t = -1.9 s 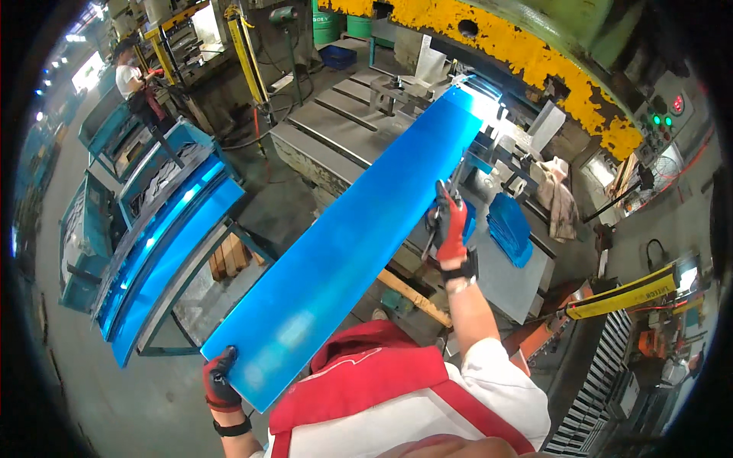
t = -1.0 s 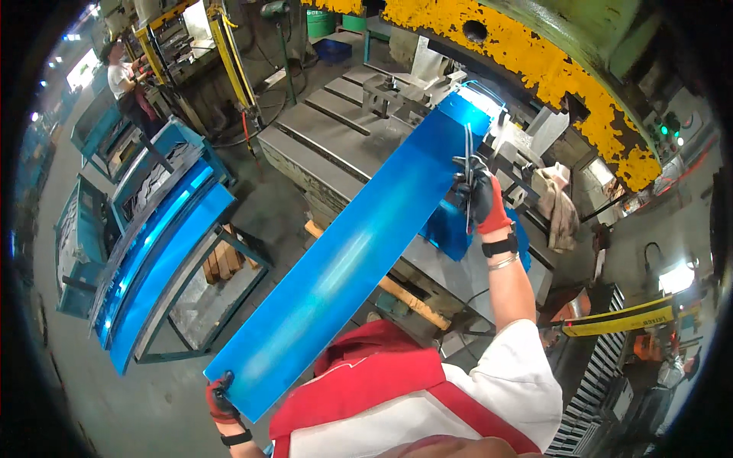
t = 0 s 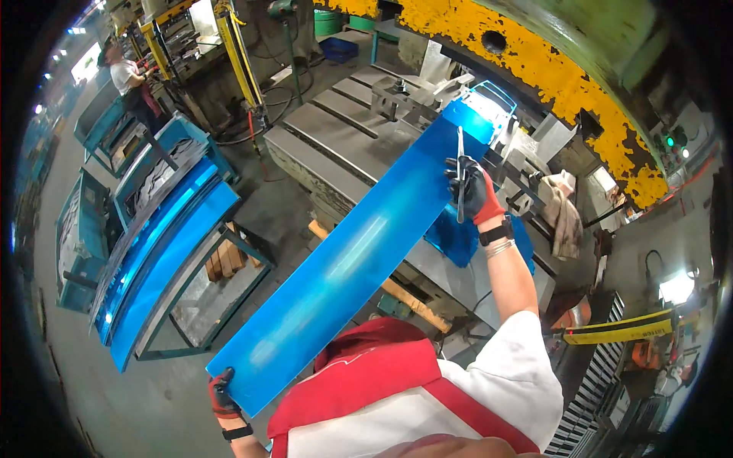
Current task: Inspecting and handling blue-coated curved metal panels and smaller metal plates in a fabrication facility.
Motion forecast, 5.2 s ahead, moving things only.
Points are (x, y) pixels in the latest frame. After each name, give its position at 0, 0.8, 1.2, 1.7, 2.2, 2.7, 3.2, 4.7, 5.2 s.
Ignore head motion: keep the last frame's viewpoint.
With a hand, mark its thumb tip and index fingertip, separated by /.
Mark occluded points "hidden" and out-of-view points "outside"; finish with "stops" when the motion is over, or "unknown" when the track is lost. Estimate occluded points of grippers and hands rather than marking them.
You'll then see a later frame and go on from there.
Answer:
long blue metal sheet: (361, 246) (369, 239) (368, 237) (367, 231) (376, 246) (377, 248) (370, 247) (378, 240) (360, 221)
metal tongs: (460, 172) (477, 284) (453, 281) (462, 287) (426, 269) (428, 266) (428, 266) (494, 207) (484, 189)
small blue octagonal plate: (474, 117) (496, 221) (513, 246) stops
left hand: (227, 372)/(226, 364) (234, 349)/(239, 345) (234, 353)/(238, 343) (240, 342)/(248, 329) (248, 355)/(255, 342) (269, 349)/(261, 342) (267, 342)/(259, 334) (257, 348)/(264, 342) (253, 341)/(265, 338)
right hand: (469, 160)/(449, 162) (480, 284)/(471, 274) (462, 276)/(445, 273) (466, 284)/(454, 279) (413, 288)/(416, 273) (409, 276)/(412, 275) (412, 276)/(414, 265) (510, 206)/(495, 199) (499, 176)/(486, 174)

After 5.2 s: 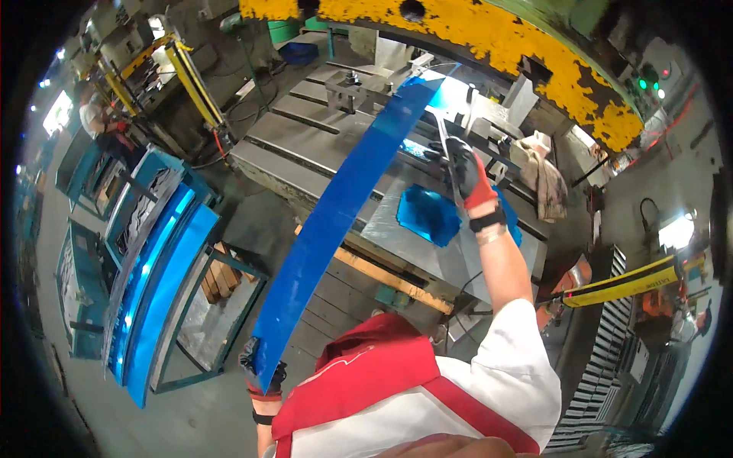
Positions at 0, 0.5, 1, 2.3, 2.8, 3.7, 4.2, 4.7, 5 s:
long blue metal sheet: (332, 218) (331, 202) (326, 195) (354, 206) (368, 204) (356, 208) (351, 222) (358, 212) (359, 216)
metal tongs: (449, 163) (436, 135) (434, 126) (415, 273) (410, 238) (401, 232) (402, 234) (410, 220) (440, 211)
left hand: (250, 353)/(261, 348) (242, 354)/(252, 349) (242, 347)/(251, 343) (264, 324)/(269, 311) (281, 320)/(286, 315) (300, 318)/(298, 307) (298, 318)/(297, 306) (299, 317)/(296, 303) (300, 319)/(300, 312)
right hand: (462, 147)/(449, 147) (438, 122)/(432, 123) (433, 108)/(429, 116) (426, 270)/(410, 271) (402, 263)/(407, 252) (390, 244)/(391, 248) (396, 244)/(393, 240) (403, 220)/(403, 217) (443, 210)/(432, 205)

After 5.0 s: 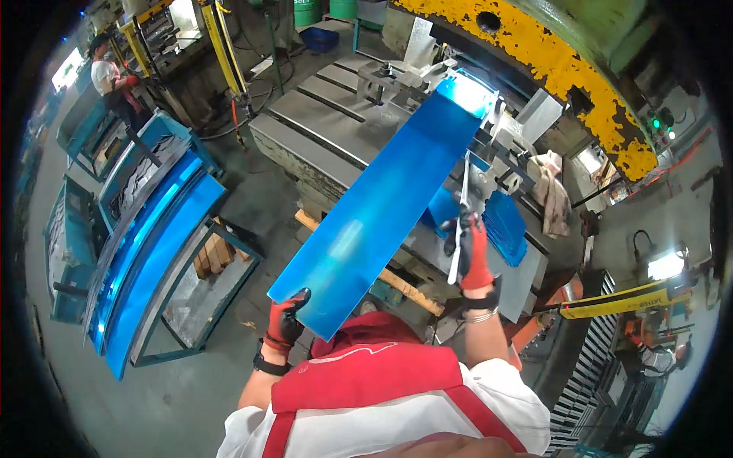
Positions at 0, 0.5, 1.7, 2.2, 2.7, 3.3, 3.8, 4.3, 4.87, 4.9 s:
long blue metal sheet: (381, 206) (383, 203) (391, 191) (409, 168) (410, 169) (406, 180) (409, 172) (406, 186) (391, 166) (390, 166)
metal tongs: (463, 212) (468, 158) (457, 256) (447, 301) (434, 299) (416, 302) (415, 309) (477, 270) (470, 156) (469, 156)
left hand: (308, 304)/(309, 297) (306, 295)/(307, 286) (306, 284)/(307, 274) (346, 244)/(348, 232) (344, 237)/(347, 228) (343, 235)/(344, 224) (347, 233)/(352, 229) (345, 266)/(344, 251) (311, 250)/(322, 242) (310, 249)/(321, 241)
right hand: (466, 211)/(455, 205) (476, 140)/(460, 148) (463, 254)/(452, 253) (459, 289)/(446, 295) (443, 299)/(426, 299) (422, 304)/(406, 299) (420, 301)/(405, 299) (479, 269)/(468, 266) (485, 148)/(471, 146) (481, 143)/(468, 142)

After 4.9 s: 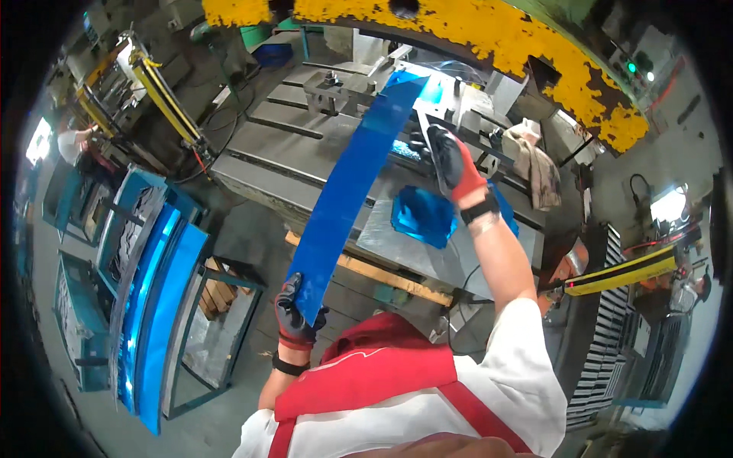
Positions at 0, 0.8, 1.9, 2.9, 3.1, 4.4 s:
long blue metal sheet: (352, 183) (350, 169) (388, 161) (384, 155) (382, 158) (383, 174)
metal tongs: (433, 152) (422, 165) (449, 283) (425, 299) (422, 296) (431, 295)
small blue octagonal plate: (415, 87) (438, 102) (426, 216) stops
left hand: (290, 287)/(300, 276) (304, 292)/(303, 283) (343, 234)/(352, 228) (351, 221)/(356, 214) (351, 222)/(352, 210) (343, 231)/(349, 226)
right hand: (443, 135)/(428, 137) (427, 151)/(420, 149) (464, 285)/(447, 289) (431, 306)/(418, 302) (426, 308)/(414, 304) (433, 308)/(424, 303)

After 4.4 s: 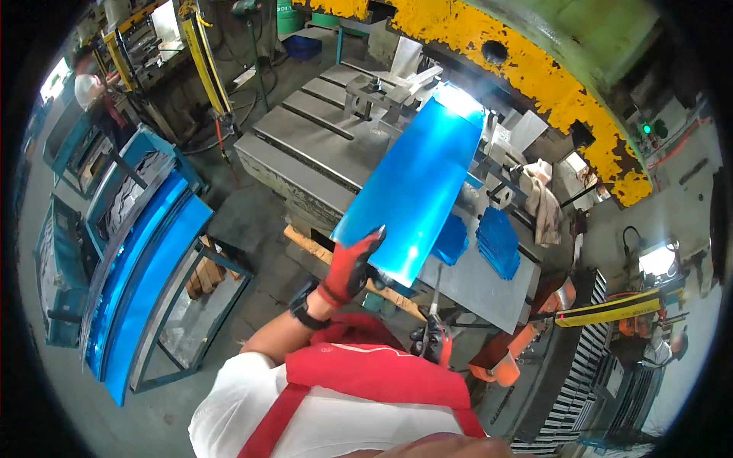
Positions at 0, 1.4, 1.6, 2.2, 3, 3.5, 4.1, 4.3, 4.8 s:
long blue metal sheet: (418, 185) (393, 160) (394, 159) (393, 156) (387, 155) (389, 157) (394, 155) (391, 157) (394, 163)
metal tongs: (433, 309) (459, 164) (456, 154) (458, 149) (458, 148) (456, 158) (451, 151) (458, 169) (478, 240)
left hand: (369, 234)/(374, 229) (318, 217)/(327, 210) (316, 218)/(327, 209) (310, 213)/(321, 208) (311, 220)/(314, 212) (309, 214)/(322, 209) (306, 214)/(316, 215) (306, 215)/(315, 212) (320, 220)/(329, 209)
right hand: (434, 321)/(425, 316) (475, 157)/(459, 152) (471, 145)/(456, 141) (472, 134)/(458, 137) (470, 135)/(460, 133) (471, 143)/(458, 142) (459, 137)/(447, 137) (471, 159)/(458, 150) (485, 253)/(462, 239)

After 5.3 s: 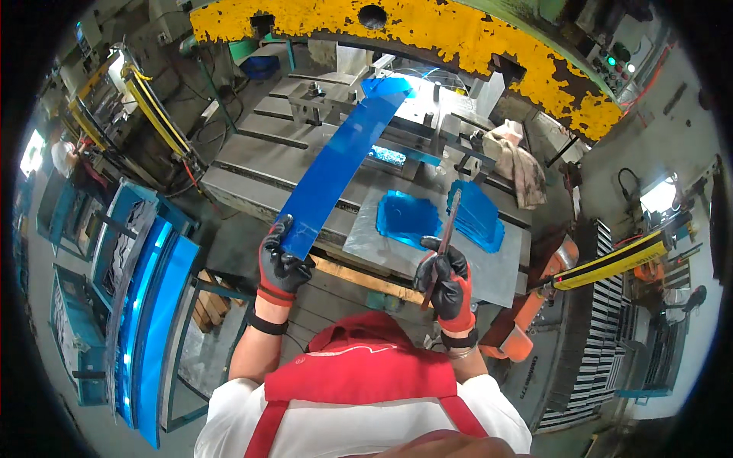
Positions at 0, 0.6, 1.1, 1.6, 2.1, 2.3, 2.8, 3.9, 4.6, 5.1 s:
long blue metal sheet: (338, 166) (345, 177) (347, 183) (338, 188) (339, 183) (338, 181) (343, 182) (327, 145) (336, 153) (338, 166)
metal tongs: (444, 243) (447, 248) (423, 250) (356, 262) (345, 256) (347, 255) (344, 253) (430, 139) (411, 146) (405, 177)
small blue octagonal plate: (388, 87) (388, 87) (388, 87) (388, 87) (388, 87) (388, 87) (388, 87) (388, 87) (388, 87) (406, 110)
left hand: (282, 231)/(286, 221) (304, 249)/(297, 230) (304, 251)/(304, 234) (307, 233)/(312, 222) (312, 231)/(312, 222) (311, 226)/(310, 219) (304, 227)/(310, 218) (274, 199)/(281, 189) (279, 217)/(288, 208) (289, 230)/(295, 223)
right hand: (442, 259)/(425, 245) (438, 271)/(443, 250) (421, 272)/(414, 251) (365, 276)/(342, 292) (353, 280)/(339, 288) (359, 287)/(345, 287) (352, 269)/(334, 281) (445, 123)/(430, 118) (412, 122)/(402, 124) (410, 163)/(401, 160)

